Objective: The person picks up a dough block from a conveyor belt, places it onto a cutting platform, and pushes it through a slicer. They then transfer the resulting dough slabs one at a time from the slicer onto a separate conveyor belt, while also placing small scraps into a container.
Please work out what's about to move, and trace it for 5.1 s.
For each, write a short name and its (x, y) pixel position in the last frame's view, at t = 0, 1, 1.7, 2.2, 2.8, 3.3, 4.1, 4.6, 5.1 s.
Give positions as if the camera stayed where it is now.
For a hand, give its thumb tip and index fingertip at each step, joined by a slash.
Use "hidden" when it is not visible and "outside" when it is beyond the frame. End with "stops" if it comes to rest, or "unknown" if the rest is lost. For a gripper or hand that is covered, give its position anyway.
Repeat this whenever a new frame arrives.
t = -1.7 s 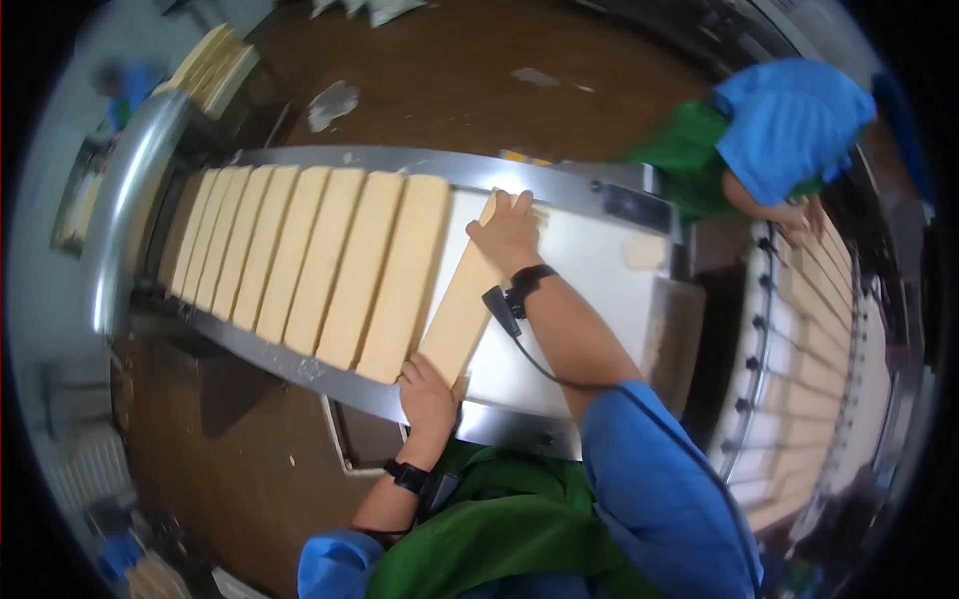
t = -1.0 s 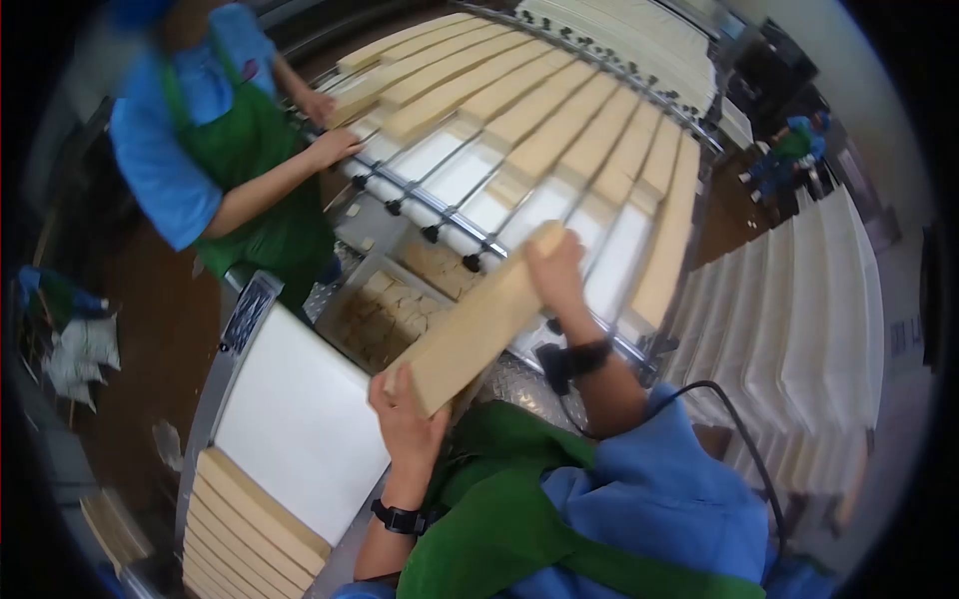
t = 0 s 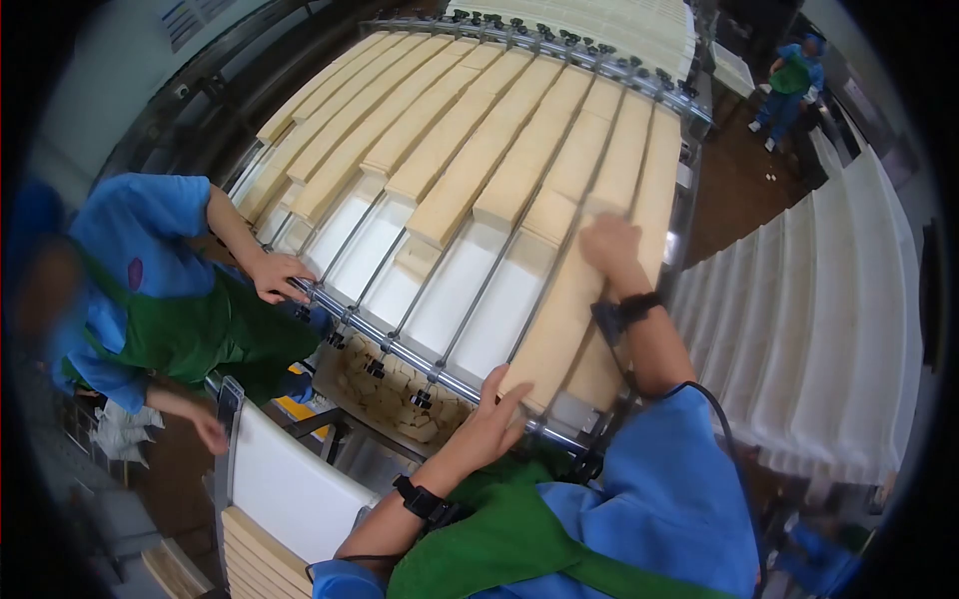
long beige dough slab: (562, 322) (572, 304) hidden hidden hidden (590, 295) stops
long beige dough slab: (270, 560) (270, 560) (276, 555) (280, 547) (286, 529) (333, 469) (482, 363) (496, 346) (509, 326)
small square dough scrap: hidden (381, 402) (343, 538) stops
thin dough scrap: hidden hidden hidden hidden hidden hidden (426, 472) (442, 452) (425, 431)
left hand: (521, 421)/(530, 385) (363, 447)/(335, 430) (320, 591)/outside (318, 587)/outside (316, 578)/(298, 581) (317, 542)/(277, 526) (445, 486)/(421, 447) (460, 460)/(439, 423) (432, 450)/(413, 411)
right hand: (588, 232)/(601, 224) (538, 232)/(535, 204) (291, 546)/(287, 545) (252, 545)/(235, 529) (239, 518)/(225, 489) (320, 434)/(351, 405) (518, 268)/(534, 257) (516, 270)/(541, 234) (437, 425)/(416, 397)

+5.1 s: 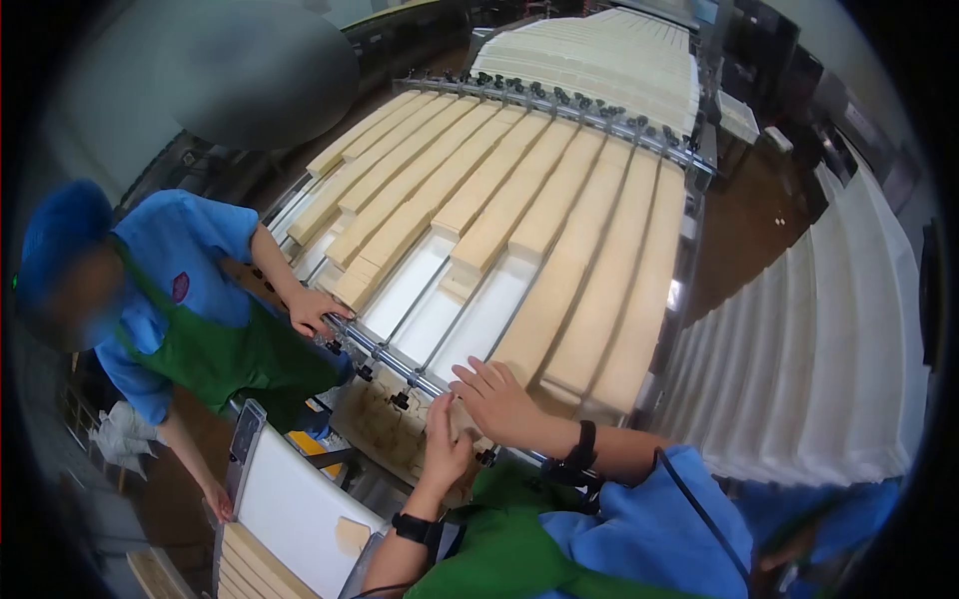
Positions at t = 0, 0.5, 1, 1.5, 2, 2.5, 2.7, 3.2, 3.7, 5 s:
long beige dough slab: (535, 329) (547, 320) (567, 295) (567, 295) (567, 295) (567, 295) (567, 295) (567, 295) (567, 295) hidden
long beige dough slab: (261, 574) (261, 574) (261, 574) (280, 575) (284, 576) (291, 552) (309, 528) (402, 441) (462, 366) hidden
thin dough scrap: (458, 418) (379, 461) hidden hidden hidden hidden hidden hidden hidden hidden
left hand: (464, 433)/(450, 395) (382, 487)/(343, 464) (319, 578)/(307, 575) outside outside outside (329, 583)/(297, 575) (368, 516)/(328, 489) (427, 422)/(410, 392) (386, 552)/(375, 540)
right hand: (472, 407)/(455, 379) (484, 401)/(473, 364) (423, 425)/(408, 395) (285, 576)/(272, 570) (239, 571)/(224, 550) (246, 531)/(235, 496) (270, 493)/(272, 458) (436, 358)/(475, 333) (469, 332)/(491, 298) (368, 418)/(359, 396)

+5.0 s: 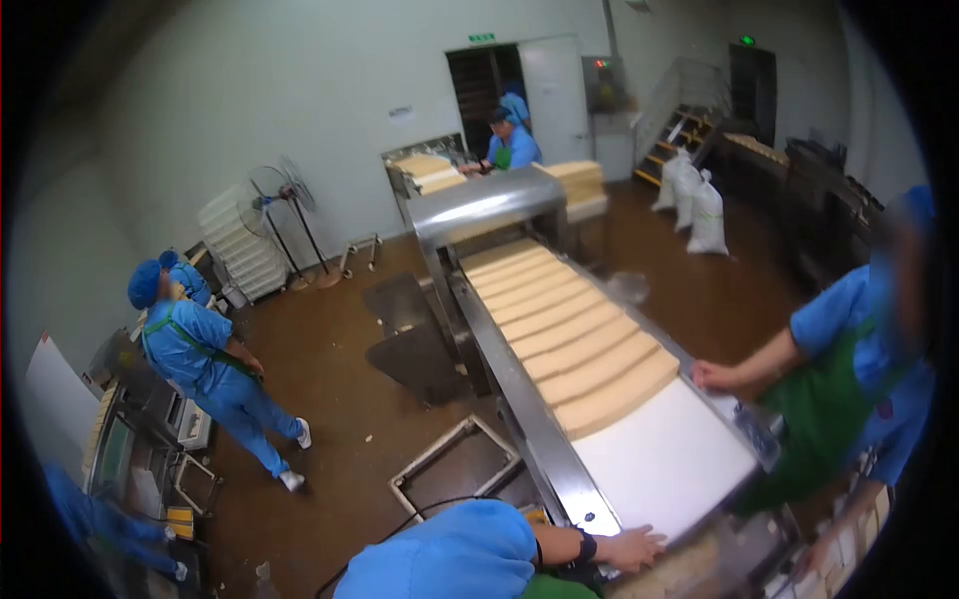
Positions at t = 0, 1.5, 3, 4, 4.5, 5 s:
long beige dough slab: (599, 374) (609, 368) (697, 481) outside outside hidden
long beige dough slab: (581, 350) (581, 350) (581, 350) (581, 350) (581, 350) (592, 370)
left hand: (631, 573)/(645, 566) (578, 400)/(562, 370) (634, 474)/(652, 440) (771, 589)/(797, 577) (695, 499)/(706, 480) (557, 399)/(537, 370)
right hand: outside/(755, 598) (602, 388)/(599, 386) (734, 483)/(754, 510) unknown

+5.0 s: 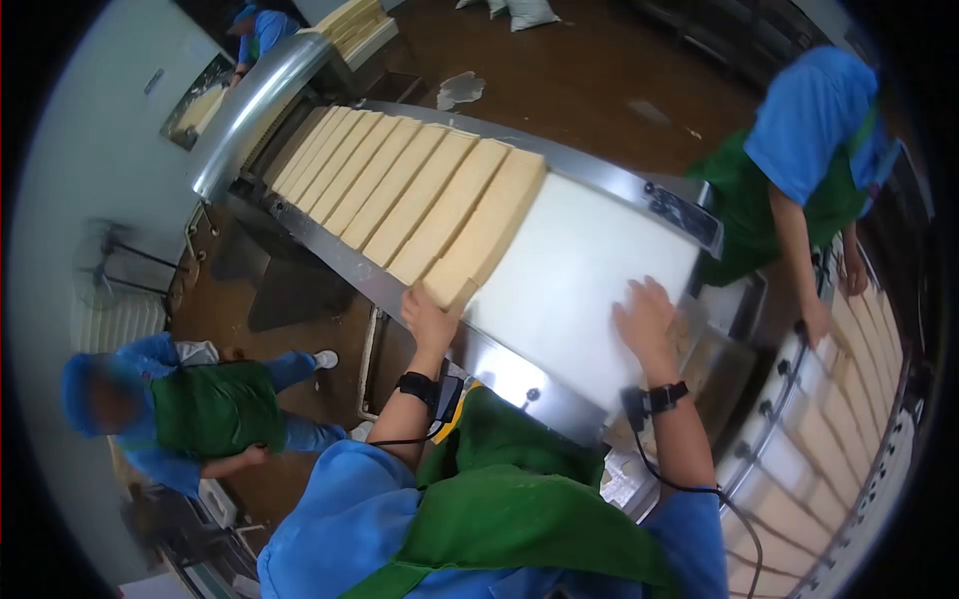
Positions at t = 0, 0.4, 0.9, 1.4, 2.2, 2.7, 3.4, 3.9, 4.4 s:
long beige dough slab: (484, 232) (501, 227) (497, 252) (613, 320) (762, 443) (770, 451) (778, 456) hidden hidden
long beige dough slab: (420, 199) (420, 199) (420, 199) (420, 199) (420, 199) (420, 199) (420, 199) (442, 211) (451, 211)
small dough scrap: hidden hidden hidden hidden (762, 438) (769, 443) (732, 417) hidden hidden
left hand: (463, 303)/(419, 281) (473, 282)/(433, 257) (464, 302)/(431, 270) (552, 350)/(554, 299) (752, 449)/(784, 424) (759, 457)/(787, 433) (719, 422)/(740, 397) (426, 284)/(381, 263) (419, 267)/(382, 239)
right hand: (617, 308)/(634, 282) (521, 196)/(546, 172) (512, 180)/(545, 162) (678, 296)/(717, 313) (806, 468)/(801, 474) (805, 482)/(805, 487) (802, 459)/(810, 470) (687, 353)/(712, 333) (487, 202)/(514, 177)

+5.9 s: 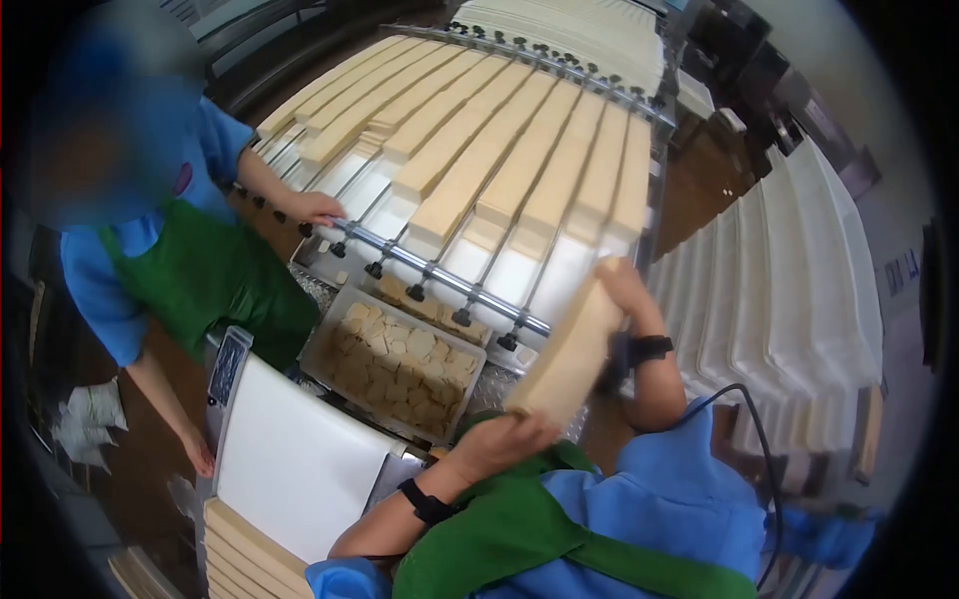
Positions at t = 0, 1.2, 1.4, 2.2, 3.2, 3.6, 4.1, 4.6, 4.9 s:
long beige dough slab: (571, 349) (649, 267) (642, 272) hidden hidden hidden hidden hidden hidden
small dough scrap: hidden (617, 376) (551, 360) hidden hidden hidden hidden hidden hidden
left hand: (529, 435)/(554, 424) (605, 370)/(612, 363) (535, 367)/(540, 349) (420, 429)/(416, 424) (418, 433)/(412, 427) (416, 440)/(411, 434) (416, 450)/(411, 449) (411, 459)/(410, 457) (409, 480)/(404, 470)
right hand: (594, 267)/(612, 260) (618, 373)/(628, 347) (617, 372)/(614, 367) (595, 343)/(592, 337) (572, 350)/(565, 342) (571, 357)/(563, 348) (573, 367)/(562, 357) (577, 378)/(562, 370) (506, 416)/(497, 405)

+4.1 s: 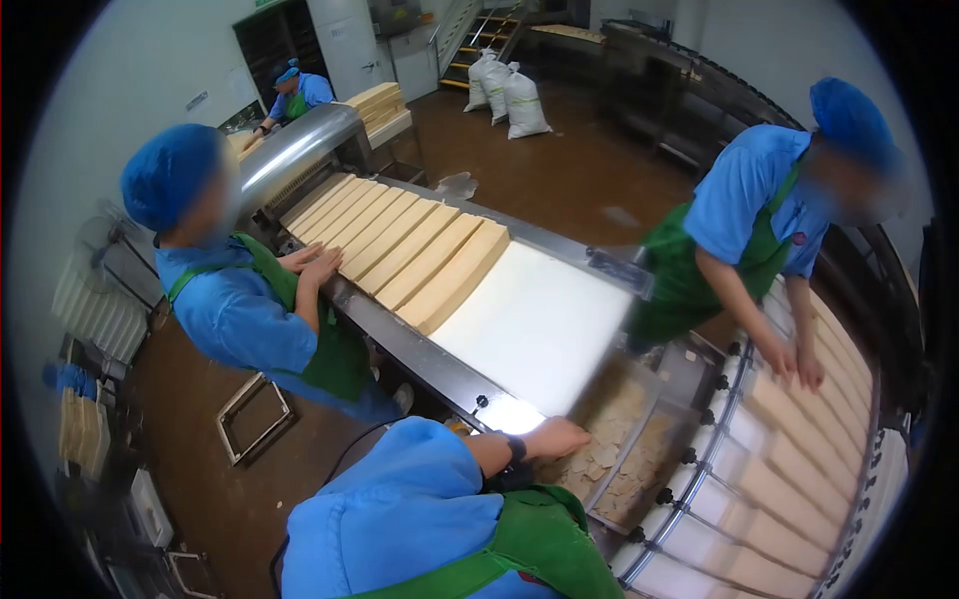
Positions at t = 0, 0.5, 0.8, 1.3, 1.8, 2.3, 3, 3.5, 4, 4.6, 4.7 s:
long beige dough slab: (456, 277) (456, 277) (456, 277) (456, 277) (456, 271) (457, 291) (551, 347) (609, 507) (629, 558) (652, 570) (642, 566)
left hand: (577, 446)/(577, 442) (571, 441)/(571, 440) (562, 437)/(568, 434) (427, 349)/(431, 352) (427, 327)/(401, 307) (431, 323)/(409, 301) (479, 352)/(479, 313) (540, 471)/(586, 456) (566, 528)/(602, 532) (594, 544)/(625, 557) (597, 537)/(630, 554)
right hand: (634, 571)/(645, 562) (623, 574)/(633, 563) (620, 520)/(627, 513) (550, 453)/(552, 447) (491, 321)/(506, 304) (472, 238)/(494, 222) (603, 328)/(638, 338) (680, 546)/(683, 574) (694, 572)/(689, 585) (698, 579)/(714, 587) (689, 571)/(706, 585)

